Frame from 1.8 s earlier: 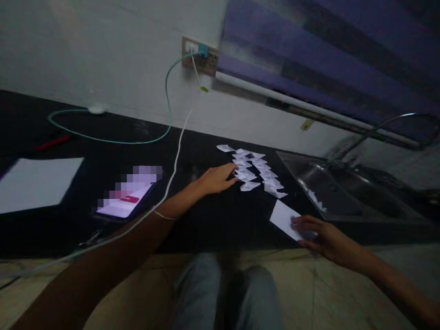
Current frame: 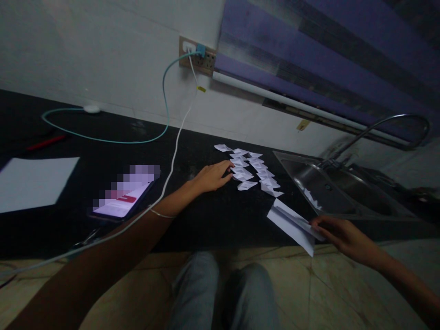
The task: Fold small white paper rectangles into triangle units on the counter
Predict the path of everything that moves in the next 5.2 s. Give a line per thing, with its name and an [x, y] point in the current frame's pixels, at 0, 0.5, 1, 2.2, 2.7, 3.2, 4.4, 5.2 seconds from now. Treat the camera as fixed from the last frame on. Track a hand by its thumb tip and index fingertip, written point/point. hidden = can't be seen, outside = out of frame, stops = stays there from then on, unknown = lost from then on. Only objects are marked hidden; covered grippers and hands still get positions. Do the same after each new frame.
small white paper sheet: [296, 219] [298, 220] [301, 219] [219, 152] [220, 152] [223, 153] [220, 151] [217, 149]
right hand: [313, 228]/[310, 231] [312, 229]/[313, 222] [316, 224]/[316, 227] [222, 143]/[227, 140] [216, 150]/[216, 151] [222, 148]/[221, 149] [229, 144]/[228, 158] [220, 154]/[223, 157]

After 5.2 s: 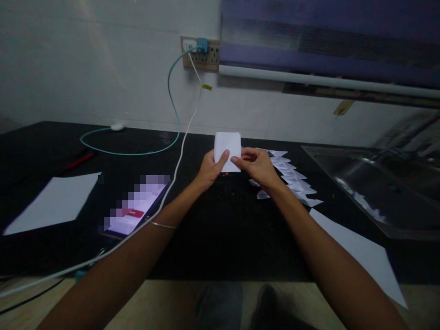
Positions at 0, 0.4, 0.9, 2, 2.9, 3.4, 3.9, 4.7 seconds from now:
small white paper sheet: [228, 151] [232, 147] [233, 146] [240, 143] [237, 139] [230, 149] [233, 151] [234, 158]
left hand: [234, 150]/[230, 156] [239, 156]/[233, 163] [239, 155]/[231, 165] [239, 155]/[234, 172] [233, 150]/[223, 172] [229, 149]/[225, 175] [230, 149]/[225, 171] [229, 147]/[224, 169]
right hand: [230, 158]/[235, 161] [234, 155]/[236, 154] [235, 155]/[236, 155] [241, 151]/[245, 152] [236, 156]/[238, 156] [232, 165]/[235, 168] [237, 156]/[245, 164] [236, 158]/[238, 163]

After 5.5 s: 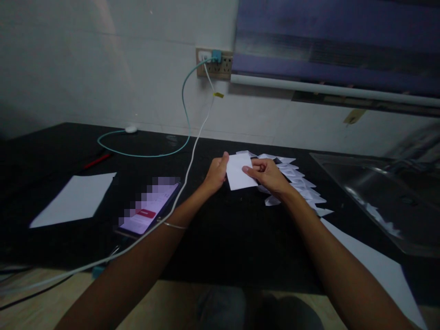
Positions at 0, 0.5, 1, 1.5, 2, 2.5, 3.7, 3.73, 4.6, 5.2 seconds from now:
small white paper sheet: [240, 171] [241, 170] [240, 169] [241, 168] [243, 163] [244, 165] [247, 171] [247, 170] [241, 161] [242, 160]
left hand: [231, 148]/[229, 171] [226, 159]/[214, 154] [218, 170]/[208, 165] [228, 150]/[227, 163] [237, 157]/[233, 162] [239, 166]/[237, 168] [247, 167]/[242, 178] [247, 165]/[241, 176] [237, 158]/[233, 168] [247, 164]/[236, 181]
right hand: [242, 169]/[244, 174] [242, 168]/[249, 174] [243, 166]/[249, 174] [243, 166]/[250, 174] [246, 162]/[245, 166] [251, 160]/[249, 146] [250, 158]/[249, 151] [251, 157]/[250, 150] [239, 165]/[244, 173] [243, 165]/[246, 173]

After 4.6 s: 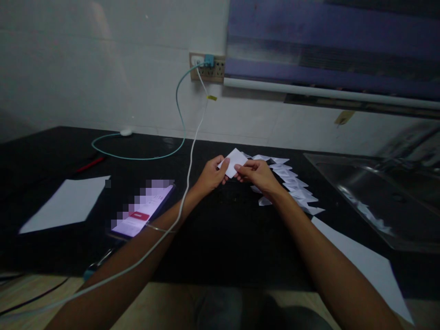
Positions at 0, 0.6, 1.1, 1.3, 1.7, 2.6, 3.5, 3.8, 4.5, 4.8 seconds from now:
small white paper sheet: [234, 162] [236, 162] [234, 157] [235, 158] [237, 159] [230, 170] [227, 162] [229, 164] [238, 162] [242, 168]
left hand: [230, 159]/[227, 170] [240, 165]/[230, 182] [236, 162]/[228, 183] [233, 159]/[229, 183] [236, 160]/[227, 178] [228, 153]/[226, 170] [231, 162]/[227, 169] [233, 166]/[229, 173] [239, 167]/[233, 175] [244, 173]/[235, 181]
right hand: [232, 166]/[238, 174] [236, 166]/[240, 174] [230, 172]/[234, 182] [233, 172]/[237, 181] [235, 165]/[238, 174] [231, 175]/[237, 184] [231, 177]/[228, 167] [232, 175]/[230, 174] [238, 162]/[241, 165] [237, 162]/[241, 165]

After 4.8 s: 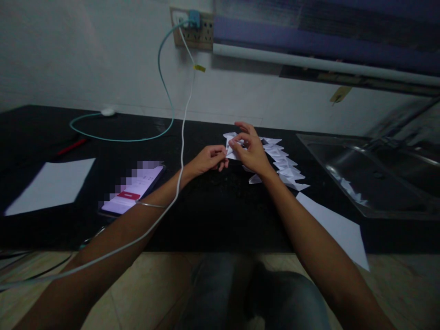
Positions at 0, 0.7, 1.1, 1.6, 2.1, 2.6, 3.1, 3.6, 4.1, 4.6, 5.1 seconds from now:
small white paper sheet: [232, 147] [234, 151] [233, 149] [232, 139] [230, 140] [229, 141] [230, 139] [226, 141] [228, 136] [222, 145] [227, 151]
left hand: [234, 152]/[225, 161] [235, 150]/[231, 159] [233, 147]/[228, 158] [229, 142]/[224, 153] [227, 143]/[221, 153] [228, 146]/[221, 157] [228, 145]/[221, 156] [229, 145]/[223, 157] [218, 132]/[212, 155] [219, 138]/[220, 145] [223, 144]/[220, 151]
right hand: [227, 141]/[231, 144] [226, 140]/[230, 144] [227, 138]/[233, 141] [224, 139]/[232, 129] [227, 137]/[231, 133] [232, 133]/[232, 141] [227, 139]/[238, 148] [231, 134]/[234, 150] [234, 130]/[233, 147] [227, 146]/[221, 137] [228, 145]/[227, 143]

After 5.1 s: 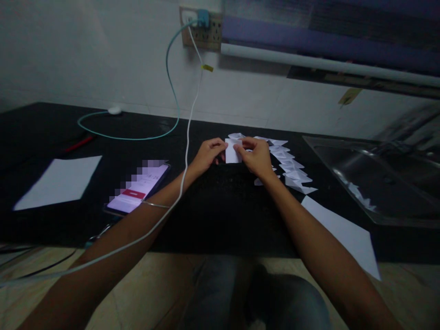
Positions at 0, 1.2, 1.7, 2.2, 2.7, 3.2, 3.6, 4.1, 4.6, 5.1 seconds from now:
small white paper sheet: [232, 151] [227, 156] [227, 155] [227, 156] [228, 158] [230, 156] [229, 153] [227, 154] [225, 155] [229, 159]
left hand: [229, 144]/[226, 151] [223, 146]/[222, 151] [223, 144]/[221, 151] [225, 142]/[224, 151] [225, 144]/[225, 153] [229, 143]/[226, 156] [230, 138]/[222, 158] [230, 143]/[223, 160] [225, 136]/[226, 150] [226, 140]/[228, 150]
right hand: [234, 145]/[233, 143] [230, 154]/[221, 152] [228, 158]/[221, 158] [225, 157]/[222, 153] [226, 153]/[228, 158] [227, 150]/[229, 154] [229, 152]/[229, 154] [226, 151]/[227, 149] [224, 154]/[229, 149] [226, 157]/[228, 153]

